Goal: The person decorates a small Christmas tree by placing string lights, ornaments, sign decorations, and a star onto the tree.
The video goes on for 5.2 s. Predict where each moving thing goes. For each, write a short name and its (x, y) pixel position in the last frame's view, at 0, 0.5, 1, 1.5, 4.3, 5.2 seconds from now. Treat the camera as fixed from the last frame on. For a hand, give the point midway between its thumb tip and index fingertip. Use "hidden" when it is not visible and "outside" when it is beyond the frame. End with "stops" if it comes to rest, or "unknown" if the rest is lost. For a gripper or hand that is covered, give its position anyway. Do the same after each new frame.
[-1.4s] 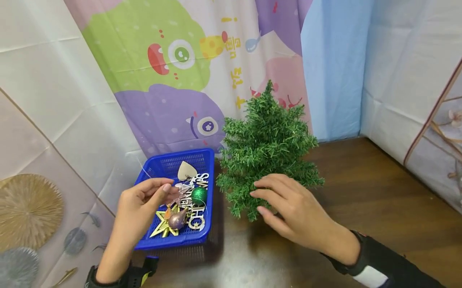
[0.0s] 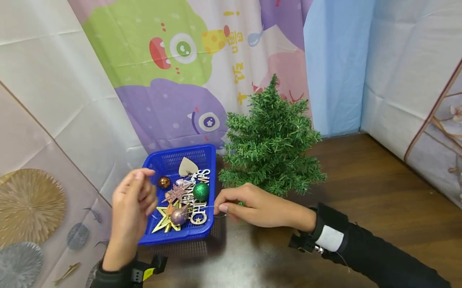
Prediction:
thin wire string lights: (170, 200) (208, 197) (185, 178) (152, 174) (248, 223) (226, 210)
left hand: (153, 172) (217, 202) (194, 187) (146, 156) (155, 172) (200, 172)
right hand: (216, 206) (212, 191) (212, 182) (195, 216) unknown

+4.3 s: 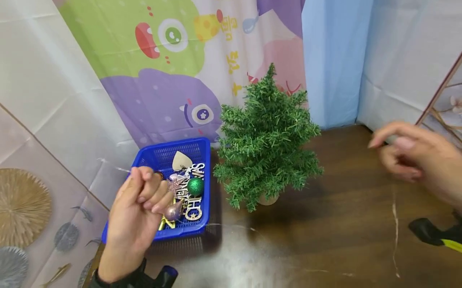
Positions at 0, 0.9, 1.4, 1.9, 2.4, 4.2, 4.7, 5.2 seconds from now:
thin wire string lights: (245, 228) (219, 217) (264, 198) (278, 185) (278, 173) (306, 140) (280, 158) (279, 157)
left hand: (144, 173) (192, 172) (196, 197) (219, 188) (224, 184) (224, 174) (227, 177) (227, 178)

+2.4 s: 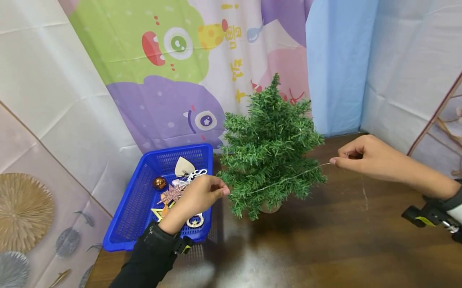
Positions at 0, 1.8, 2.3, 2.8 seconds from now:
thin wire string lights: (282, 181) (309, 148) (283, 165) (282, 165)
left hand: (226, 190) (227, 180) (229, 183) (229, 184)
right hand: (338, 163) (315, 135) unknown

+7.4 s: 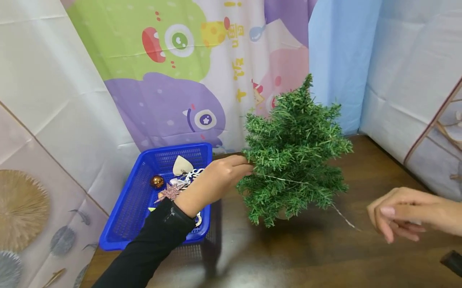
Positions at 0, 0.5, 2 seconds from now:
thin wire string lights: (310, 187) (339, 164) hidden
right hand: (374, 218) (382, 167) unknown

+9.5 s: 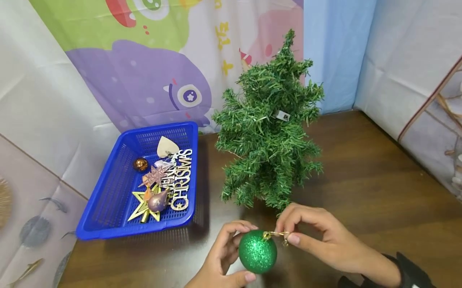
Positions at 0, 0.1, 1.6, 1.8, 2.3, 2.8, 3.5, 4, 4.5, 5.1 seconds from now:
green glitter ball ornament: (258, 251) (257, 254) (244, 197) (244, 194) (247, 195) (251, 204) stops
shiny pink teardrop ornament: (157, 202) (157, 202) (157, 202) (157, 202) (157, 202) (157, 202) (157, 202) (157, 202) (157, 198) (248, 267)
left hand: (248, 245) (249, 247) (233, 169) (234, 166) (237, 169) (237, 176) (155, 174) (163, 192) (166, 185) (249, 232)
right hand: (280, 234) (281, 234) (244, 172) (243, 167) (246, 164) (245, 176) (282, 194) (302, 221) (305, 222) (270, 225)

